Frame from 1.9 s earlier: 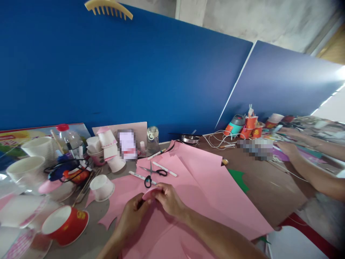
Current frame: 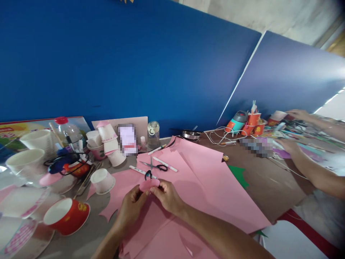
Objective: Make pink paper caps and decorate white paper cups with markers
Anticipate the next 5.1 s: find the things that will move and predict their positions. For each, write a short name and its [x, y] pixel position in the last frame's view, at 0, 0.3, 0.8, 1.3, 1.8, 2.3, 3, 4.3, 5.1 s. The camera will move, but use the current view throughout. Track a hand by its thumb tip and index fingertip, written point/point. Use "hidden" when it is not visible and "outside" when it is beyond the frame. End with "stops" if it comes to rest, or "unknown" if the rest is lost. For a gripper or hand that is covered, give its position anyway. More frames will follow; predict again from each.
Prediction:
pink paper cone cap: [149, 185] [149, 186] [151, 187] [150, 188] [149, 186] [151, 194] [147, 189] [154, 188] [157, 183]
left hand: [149, 189]/[151, 189] [149, 189]/[150, 190] [150, 191]/[148, 198] [151, 191]/[151, 196] [140, 191]/[144, 192] [138, 191]/[145, 186] [142, 183]/[139, 193] [135, 182]/[137, 190] [109, 175]/[91, 169]
right hand: [151, 187]/[147, 190] [151, 188]/[145, 190] [151, 188]/[149, 191] [151, 187]/[148, 190] [153, 186]/[150, 185] [154, 189]/[153, 177] [153, 188]/[152, 176] [152, 194]/[149, 183] [155, 188]/[153, 179]

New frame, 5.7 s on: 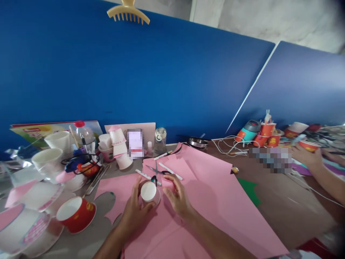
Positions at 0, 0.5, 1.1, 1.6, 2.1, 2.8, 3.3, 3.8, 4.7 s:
pink paper cone cap: [168, 185] [162, 186] [138, 202] [132, 210] [141, 198] [119, 202] [157, 187] [158, 193] [158, 193]
small white paper cup: [149, 193] [146, 197] [156, 204] [155, 211] [158, 208] [153, 201] [155, 196] stops
left hand: [151, 200]/[142, 177] [149, 201]/[148, 184] [155, 215]/[158, 198] [153, 216]/[158, 189] [153, 207]/[150, 180] [150, 201]/[153, 189] [152, 206]/[154, 188] [152, 207]/[155, 188] [151, 212]/[155, 191]
right hand: [165, 187]/[165, 177] [166, 186]/[165, 177] [154, 199]/[152, 187] [147, 214]/[146, 193] [163, 191]/[163, 174] [140, 213]/[133, 190] [170, 177]/[174, 181] [154, 157]/[155, 152] [145, 148]/[146, 146]

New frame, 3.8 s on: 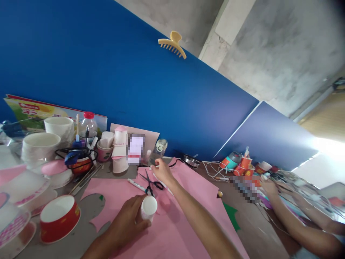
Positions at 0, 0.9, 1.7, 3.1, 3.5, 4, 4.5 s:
pink and white glue stick: [148, 155] [144, 155] [167, 182] [166, 187] [157, 189] [152, 192] [155, 189]
right hand: [153, 166]/[154, 162] [145, 155]/[146, 153] [172, 178]/[166, 173] [162, 189]/[159, 187] [152, 192]/[151, 190] [147, 197]/[147, 193] [152, 193]/[152, 190]

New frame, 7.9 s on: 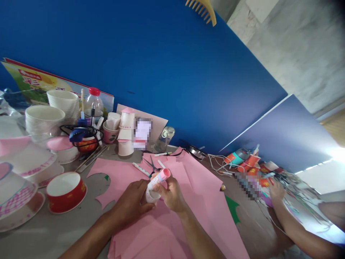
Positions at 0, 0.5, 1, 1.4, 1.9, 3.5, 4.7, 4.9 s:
pink and white glue stick: [159, 180] [167, 189] [173, 176] [162, 182] [173, 177] [166, 139] [153, 141] [155, 142]
right hand: [155, 183]/[153, 178] [161, 197]/[163, 196] [167, 182]/[161, 175] [152, 188]/[149, 183] [167, 179]/[168, 182] [159, 140]/[157, 140] [152, 148]/[153, 148] [159, 160]/[157, 160]

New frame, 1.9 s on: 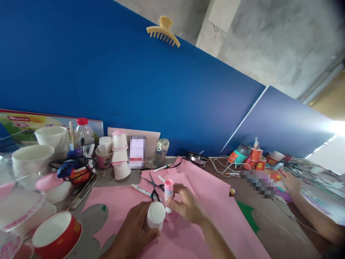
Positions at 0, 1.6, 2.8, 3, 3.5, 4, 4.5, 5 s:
pink paper cone cap: [170, 211] [170, 211] [170, 211] [170, 211] [170, 211] [170, 211] [171, 206] [165, 196]
pink and white glue stick: [169, 195] [160, 153] [150, 157] stops
right hand: [166, 197]/[168, 200] [154, 155]/[153, 156] [150, 164]/[151, 164] [159, 176]/[156, 176] [160, 185]/[158, 188] [172, 199]/[170, 200] [174, 194]/[173, 193] [176, 187]/[173, 190]

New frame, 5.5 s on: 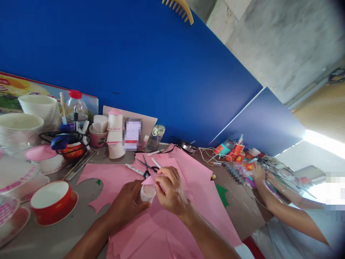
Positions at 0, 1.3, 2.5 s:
pink paper cone cap: [149, 181] [143, 188] [146, 190]
small white paper cup: [148, 192] [144, 195] [145, 201]
left hand: [146, 201]/[146, 184] [144, 200]/[148, 192] [147, 204]/[147, 193]
right hand: [159, 182]/[155, 183] [135, 196]/[131, 185] [145, 206]/[149, 169]

